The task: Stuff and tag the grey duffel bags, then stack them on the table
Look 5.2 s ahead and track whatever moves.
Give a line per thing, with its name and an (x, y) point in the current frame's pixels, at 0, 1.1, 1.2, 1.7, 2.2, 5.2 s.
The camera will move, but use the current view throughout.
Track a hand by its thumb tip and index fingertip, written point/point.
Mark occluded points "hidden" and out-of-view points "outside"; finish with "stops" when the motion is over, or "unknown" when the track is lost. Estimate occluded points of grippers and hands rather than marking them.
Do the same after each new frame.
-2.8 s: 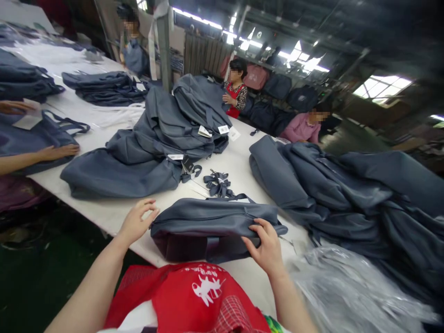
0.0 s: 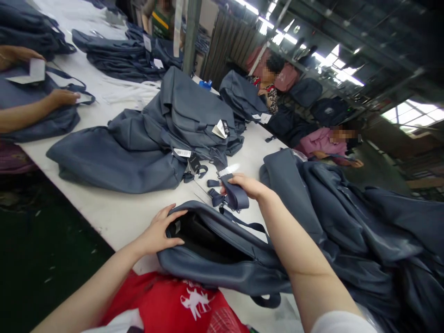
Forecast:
grey duffel bag: (221, 252) (220, 266) (219, 265) (218, 266) (217, 263) (227, 256)
folded dark shoulder strap: (234, 191) (168, 235) (167, 236) (171, 237) hidden hidden
left hand: (181, 240)/(185, 213) (169, 236)/(169, 234) (165, 234)/(161, 235) (162, 234)/(166, 232) (152, 221)/(153, 224) unknown
right hand: (228, 182)/(221, 185) (169, 246)/(169, 235) (171, 242)/(168, 236) (172, 243)/(165, 238) (166, 238)/(173, 238) outside

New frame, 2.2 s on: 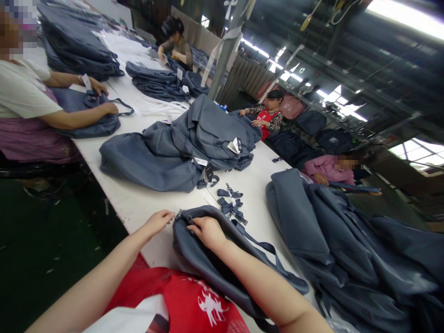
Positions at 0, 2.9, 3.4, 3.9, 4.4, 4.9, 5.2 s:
grey duffel bag: (229, 261) (238, 257) stops
white stuffing paper: hidden hidden hidden outside outside outside (230, 253)
white stuffing paper: hidden hidden hidden hidden outside (178, 266) (166, 236)
right hand: (189, 227)/(193, 230) outside unknown

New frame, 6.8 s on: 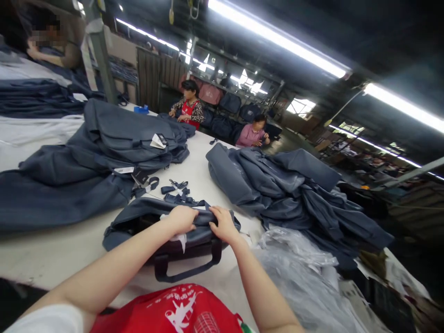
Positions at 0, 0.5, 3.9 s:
grey duffel bag: (173, 231) (186, 237) (202, 235)
left hand: (195, 226)/(195, 219) (200, 224)/(192, 229) (223, 294)/(217, 290)
right hand: (212, 224)/(209, 209) (203, 238)/(204, 217) (318, 294)/(312, 293)

